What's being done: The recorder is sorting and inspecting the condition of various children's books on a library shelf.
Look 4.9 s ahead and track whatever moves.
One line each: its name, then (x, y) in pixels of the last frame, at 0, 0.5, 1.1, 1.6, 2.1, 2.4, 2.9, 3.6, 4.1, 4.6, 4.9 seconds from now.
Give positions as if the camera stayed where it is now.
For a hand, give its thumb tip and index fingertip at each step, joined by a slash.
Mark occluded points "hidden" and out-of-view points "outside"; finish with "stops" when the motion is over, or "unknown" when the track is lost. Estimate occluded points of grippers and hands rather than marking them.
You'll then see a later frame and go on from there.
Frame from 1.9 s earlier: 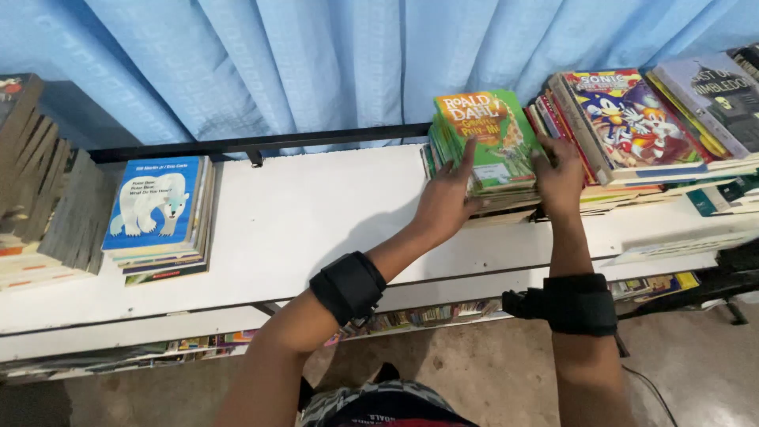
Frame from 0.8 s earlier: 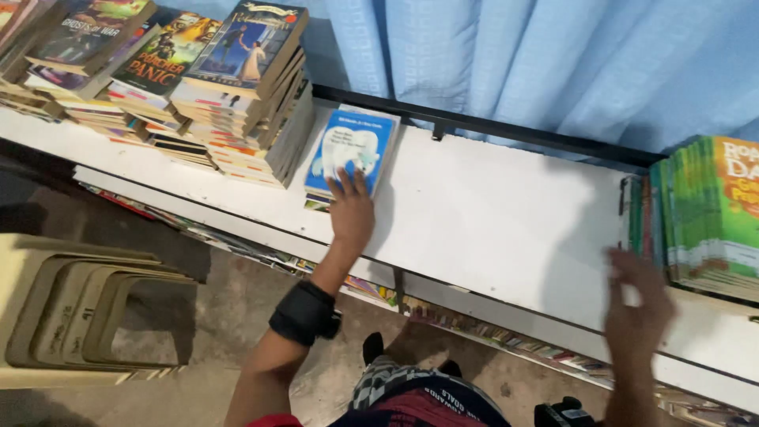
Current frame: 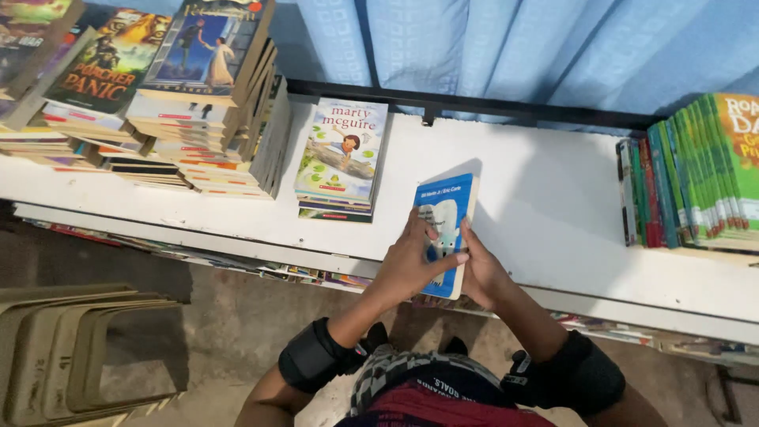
blue Polar Bear board book: (441, 235) (466, 236) (476, 239) (450, 228) (438, 224) (435, 228) (481, 234) (477, 236) (517, 247) (739, 203) outside
left hand: (463, 260)/(433, 224) (462, 250)/(447, 227) (401, 236)/(406, 206) (414, 236)/(397, 197) (412, 239)/(396, 196) (408, 241)/(391, 196) (405, 236)/(395, 201) (382, 216)/(396, 207) (472, 270)/(481, 244) (611, 267)/(610, 193) (730, 257)/(745, 196)
right hand: (470, 219)/(437, 218) (479, 233)/(474, 216) (555, 241)/(532, 230) (484, 217)/(490, 203) (425, 214)/(458, 196) (408, 222)/(444, 191) (555, 235)/(540, 221) (550, 242)/(539, 230) (552, 257)/(531, 243) (755, 242)/outside outside

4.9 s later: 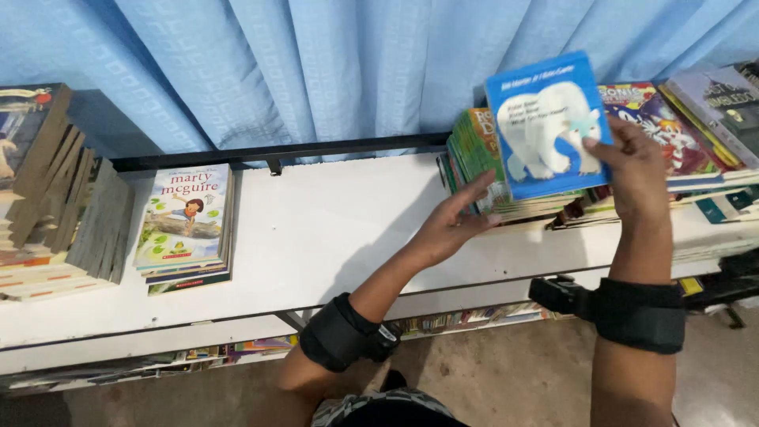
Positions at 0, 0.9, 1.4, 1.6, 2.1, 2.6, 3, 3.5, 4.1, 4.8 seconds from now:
blue Polar Bear board book: (549, 126) (540, 142) (537, 135) (525, 139) stops
white Marty McGuire paperback: (184, 216) (201, 223) (194, 225) (211, 230) (309, 247) (319, 255) (324, 267) (305, 258) (336, 256) (326, 257)
left hand: (492, 222)/(489, 171) (223, 255)/(191, 231) (246, 267)/(187, 238) (252, 268)/(217, 245) (323, 280)/(323, 268) (305, 277)/(297, 265) (278, 291)/(286, 279) (299, 276)/(279, 237) (315, 269)/(308, 234) (266, 278)/(275, 264)
right hand: (587, 143)/(593, 121) (543, 142)/(558, 125) (526, 141)/(548, 120) (504, 177)/(506, 173) (350, 231)/(318, 244) (337, 259)/(336, 256) (385, 268)/(381, 251) (328, 259)/(337, 245) (371, 255)/(360, 252) (388, 258)/(383, 250)

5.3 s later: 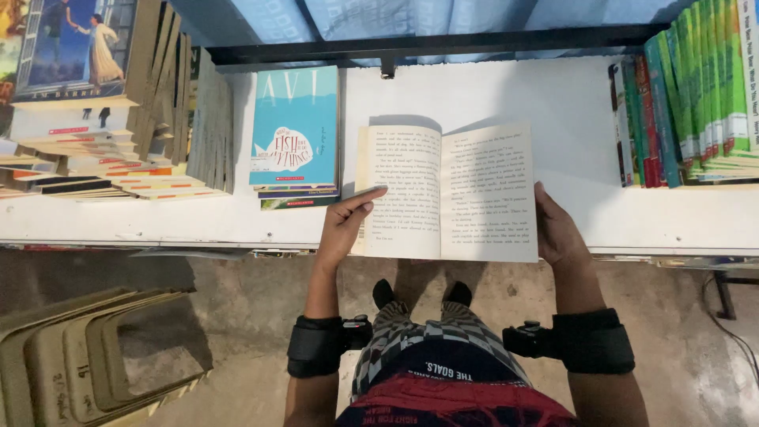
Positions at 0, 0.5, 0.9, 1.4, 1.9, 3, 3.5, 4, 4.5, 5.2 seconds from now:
white Marty McGuire paperback: (442, 192) (403, 182) (377, 184) (387, 195) (432, 193) (484, 197) outside outside outside (756, 47)
left hand: (372, 205)/(382, 191) (356, 207)/(358, 158) (322, 217)/(325, 160) (360, 209)/(342, 160) (363, 206)/(345, 161) (489, 242)/(483, 191) (753, 137)/(730, 72) outside/(740, 77) outside/(740, 89) (398, 155)/(336, 122)
right hand: (540, 183)/(508, 183) (440, 164)/(428, 169) (400, 169)/(392, 179) (388, 185)/(385, 188) (511, 186)/(499, 190) (535, 237)/(543, 188) outside outside outside outside

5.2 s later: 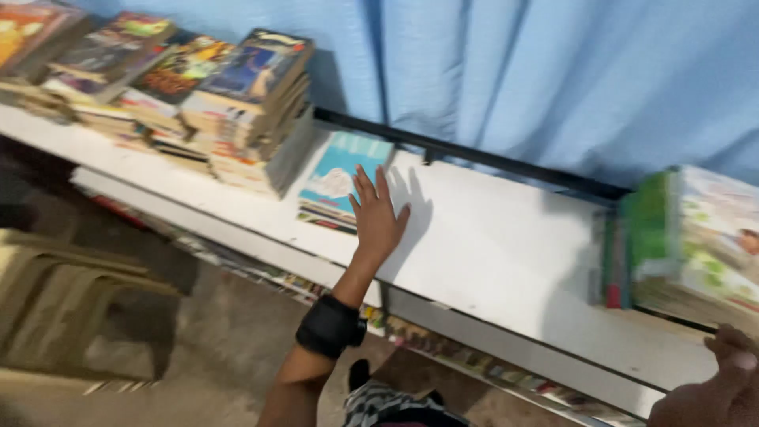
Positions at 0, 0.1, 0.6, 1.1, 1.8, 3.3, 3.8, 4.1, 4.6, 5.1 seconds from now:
turquoise Avi paperback with a white fish: (346, 173) (349, 173) (407, 221) (419, 267) (423, 262) (417, 254) (428, 264) (449, 261) (471, 269) (445, 269)
left hand: (411, 210)/(377, 169) (383, 205)/(345, 173) (395, 267)/(390, 241) (416, 288)/(401, 279) (377, 251)/(393, 248) (371, 234)/(380, 219) (370, 229)/(377, 223) (414, 226)/(419, 227) (452, 240)/(456, 241) (383, 234)/(390, 236)
right hand: (730, 360)/(713, 344) (651, 325)/(636, 317) (438, 251)/(429, 241) (428, 258)/(412, 258) (464, 274)/(463, 260) (459, 253)/(456, 254) (472, 264)/(470, 266) (494, 267)/(480, 263) (491, 280)/(494, 264) (488, 285)/(497, 268)

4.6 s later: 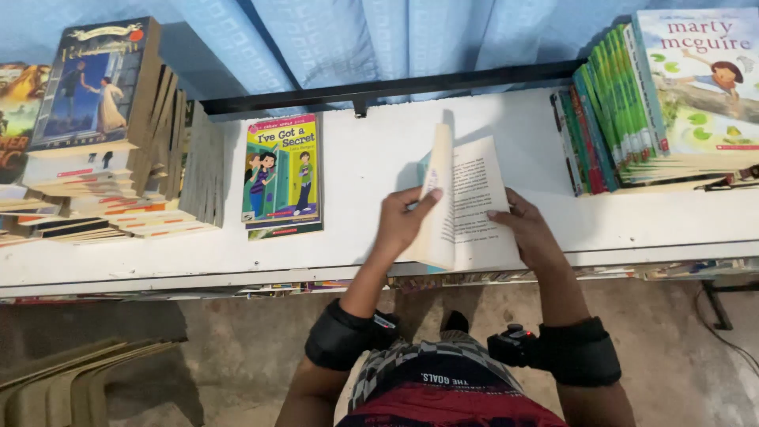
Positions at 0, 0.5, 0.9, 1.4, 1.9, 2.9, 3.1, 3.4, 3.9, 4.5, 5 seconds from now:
turquoise Avi paperback with a white fish: (458, 204) (431, 213) (434, 215) (467, 213) (554, 148) (671, 59) stops
yellow I've Got a Secret paperback: (281, 168) (281, 168) (281, 168) (281, 168) (281, 168) (281, 168) (277, 183) (324, 188) (364, 210) (368, 227) (385, 206)
left hand: (435, 195)/(437, 192) (357, 215)/(363, 213) (359, 216)/(365, 212) (431, 231)/(434, 211) (540, 209)/(527, 163) (379, 179)/(342, 146) (328, 197)/(276, 177) (351, 211)/(337, 199) (371, 250)/(364, 229) (334, 250)/(342, 219) (318, 233)/(330, 215)
right hand: (490, 215)/(483, 194) (488, 220)/(487, 197) (487, 219)/(487, 199) (516, 206)/(494, 198) (647, 189)/(670, 130) unknown

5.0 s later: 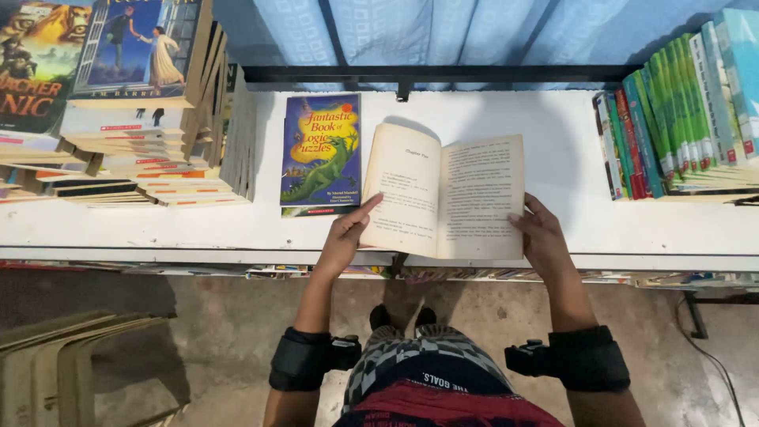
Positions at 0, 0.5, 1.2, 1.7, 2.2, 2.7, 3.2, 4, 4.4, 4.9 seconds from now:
yellow I've Got a Secret paperback: (441, 195) (445, 194) (445, 194) (425, 184) (407, 184) (424, 192) (432, 193) (467, 201) (687, 164) outside
left hand: (368, 215)/(380, 198) (373, 220)/(383, 202) (371, 221)/(381, 202) (360, 207)/(374, 187) (352, 212)/(359, 184) (373, 226)/(378, 201) (384, 227)/(378, 224) (446, 257)/(440, 212) (645, 261)/(638, 168) outside
right hand: (512, 216)/(511, 194) (517, 218)/(514, 194) (516, 215)/(514, 193) (484, 180)/(464, 179) (449, 187)/(443, 190) (481, 195)/(473, 198) (503, 200)/(493, 203) (491, 219)/(485, 207) (702, 210)/(706, 165) outside

